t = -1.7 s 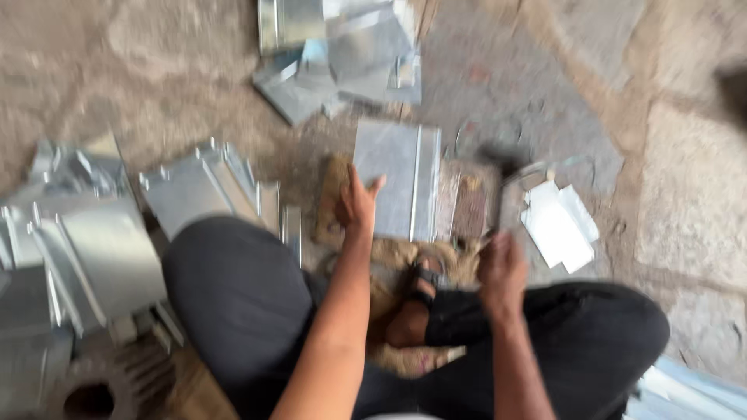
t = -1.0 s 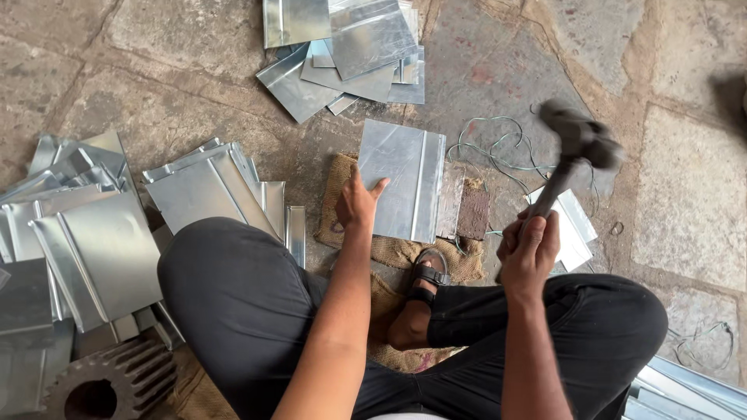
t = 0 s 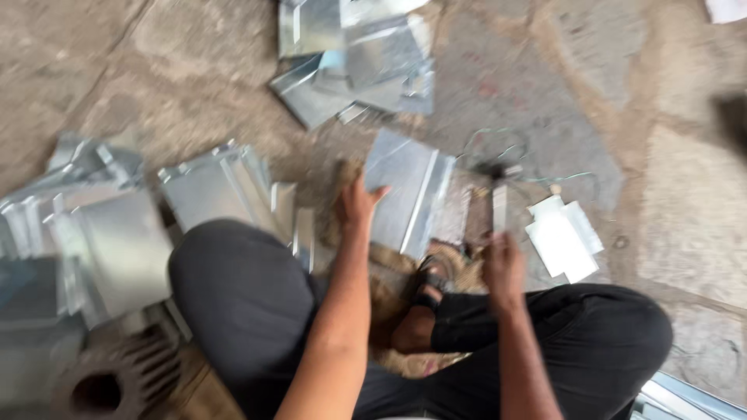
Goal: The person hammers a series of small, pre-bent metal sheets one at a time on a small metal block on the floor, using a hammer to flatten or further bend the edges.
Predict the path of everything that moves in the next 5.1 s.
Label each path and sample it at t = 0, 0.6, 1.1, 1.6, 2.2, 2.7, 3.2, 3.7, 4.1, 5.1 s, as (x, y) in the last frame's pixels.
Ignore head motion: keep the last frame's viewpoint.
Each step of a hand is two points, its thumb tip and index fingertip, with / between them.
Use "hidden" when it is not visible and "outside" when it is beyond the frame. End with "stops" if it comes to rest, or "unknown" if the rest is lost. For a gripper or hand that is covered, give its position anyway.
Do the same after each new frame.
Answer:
ball-peen hammer: (500, 208) (469, 227) (471, 225) (459, 224) (476, 214) (466, 203) (504, 187) (492, 183) (488, 193) (473, 229)
left hand: (392, 189)/(363, 169) (415, 204)/(375, 158) (425, 215)/(391, 159) (425, 214)/(390, 158) (424, 213)/(390, 159) (422, 216)/(389, 161) (422, 218)/(388, 163) (423, 217)/(389, 164) (423, 214)/(387, 162) (397, 186)/(362, 187)
right hand: (495, 239)/(486, 246) (470, 248)/(476, 244) (466, 249)/(481, 220) (463, 249)/(475, 221) (474, 243)/(485, 214) (478, 233)/(486, 205) (487, 221)/(501, 192) (481, 216)/(491, 190) (479, 232)/(489, 207) (463, 259)/(482, 230)

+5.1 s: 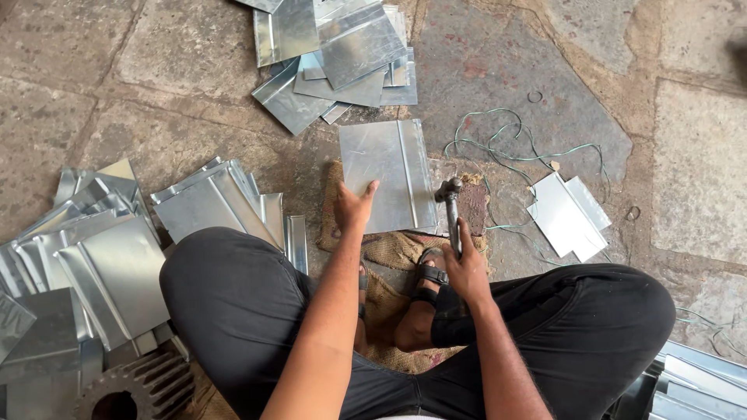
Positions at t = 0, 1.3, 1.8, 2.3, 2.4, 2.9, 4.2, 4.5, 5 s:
ball-peen hammer: (452, 217) (433, 223) (631, 284) (511, 171) (636, 219) (476, 176) (463, 169) (633, 213) (542, 143)
ribbed rectangular metal sheet: (388, 176) (389, 152) (390, 151) (394, 152) (395, 152) (396, 150) stops
left hand: (377, 182)/(345, 186) (386, 162)/(355, 173) (387, 159)/(358, 172) stops
right hand: (444, 248)/(461, 217) (436, 246)/(434, 263) (573, 263)/(540, 237) (498, 221)/(486, 232) (562, 244)/(543, 232) (478, 229)/(472, 243) (473, 220)/(464, 231) (552, 231)/(526, 209) (523, 213)/(509, 217)

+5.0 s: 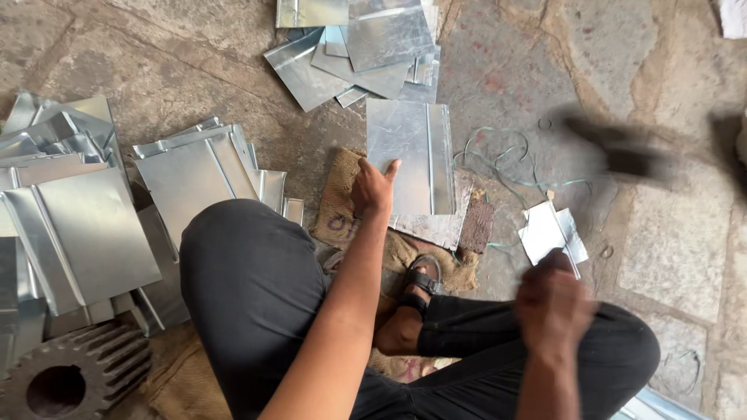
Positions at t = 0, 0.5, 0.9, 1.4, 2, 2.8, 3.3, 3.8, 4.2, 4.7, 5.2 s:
ball-peen hammer: (589, 204) (483, 229) (551, 226) (582, 222) (649, 261) (499, 248) (640, 282) (537, 239) (447, 241) (477, 255) (499, 271)
ribbed rectangular metal sheet: (410, 157) (410, 164) (407, 154) (409, 156) (404, 157) (406, 154) (406, 160) (407, 161) (399, 165) (397, 174) (398, 205)
left hand: (397, 164)/(365, 172) (397, 162)/(360, 162) (395, 163)/(361, 166) (396, 160)/(366, 167) (394, 161)/(362, 166) (392, 163)/(363, 169) (389, 164)/(363, 171) (390, 165)/(359, 169) (384, 170)/(355, 174) (390, 179)/(358, 174) (384, 200)/(357, 180)
right hand: (557, 269)/(535, 266) (480, 264)/(468, 275) (505, 262)/(484, 262) (525, 269)/(509, 271) (567, 289)/(537, 282) (482, 280)/(468, 280) (560, 303)/(532, 292) (506, 292)/(492, 295) (455, 280)/(454, 281) (472, 286)/(460, 288) (477, 289)/(474, 290)

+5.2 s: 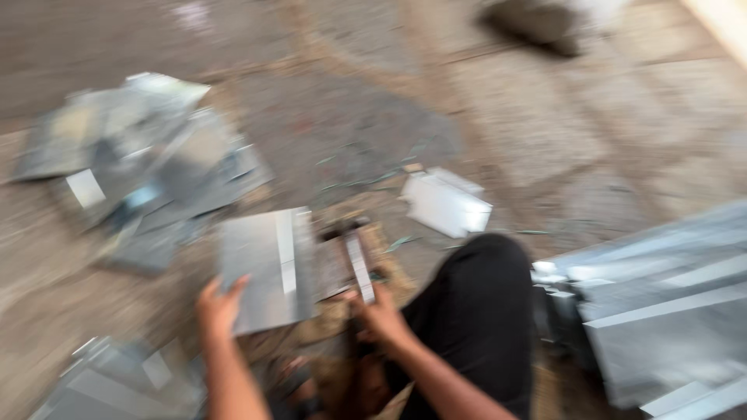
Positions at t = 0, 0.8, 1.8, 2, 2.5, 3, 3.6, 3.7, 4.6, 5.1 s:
ball-peen hammer: (358, 264) (368, 273) (323, 287) (331, 281) (308, 296) (305, 287) (432, 289) (320, 289) (297, 248) (300, 275)
ribbed rectangular metal sheet: (267, 270) (254, 286) (270, 277) (258, 266) (250, 256) (259, 233) (262, 226) (258, 222) (257, 219) (269, 221)
left hand: (246, 280)/(218, 280) (274, 267)/(254, 253) (262, 308)/(242, 332) (229, 292)/(207, 308) (238, 270)/(220, 290) (241, 253)/(218, 260) (240, 244)/(220, 247) (240, 243)/(222, 246) (239, 238)/(220, 242) (246, 239)/(230, 241)
right hand: (348, 295)/(357, 292) (363, 296)/(369, 298) (341, 317)/(346, 311) (342, 315)/(345, 309) (329, 327)/(336, 314) (322, 312)/(330, 317) (351, 300)/(352, 290) (339, 311)/(349, 313) (328, 283)/(336, 294) (320, 281)/(332, 293)

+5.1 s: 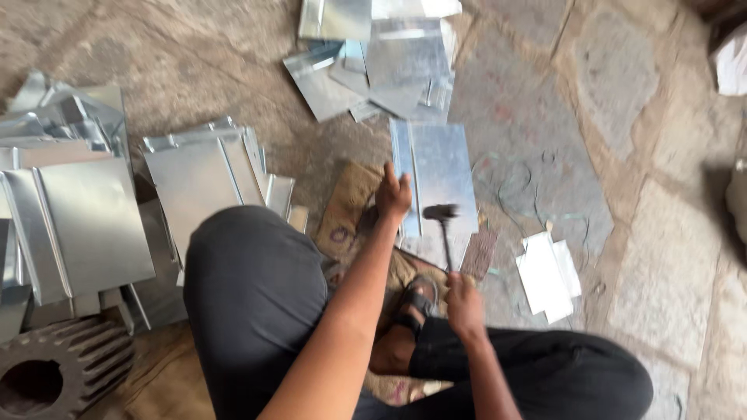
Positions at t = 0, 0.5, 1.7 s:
ball-peen hammer: (446, 243) (532, 232) (636, 290)
right hand: (461, 264)/(453, 279) (500, 265)/(481, 274) (553, 291)/(529, 283)

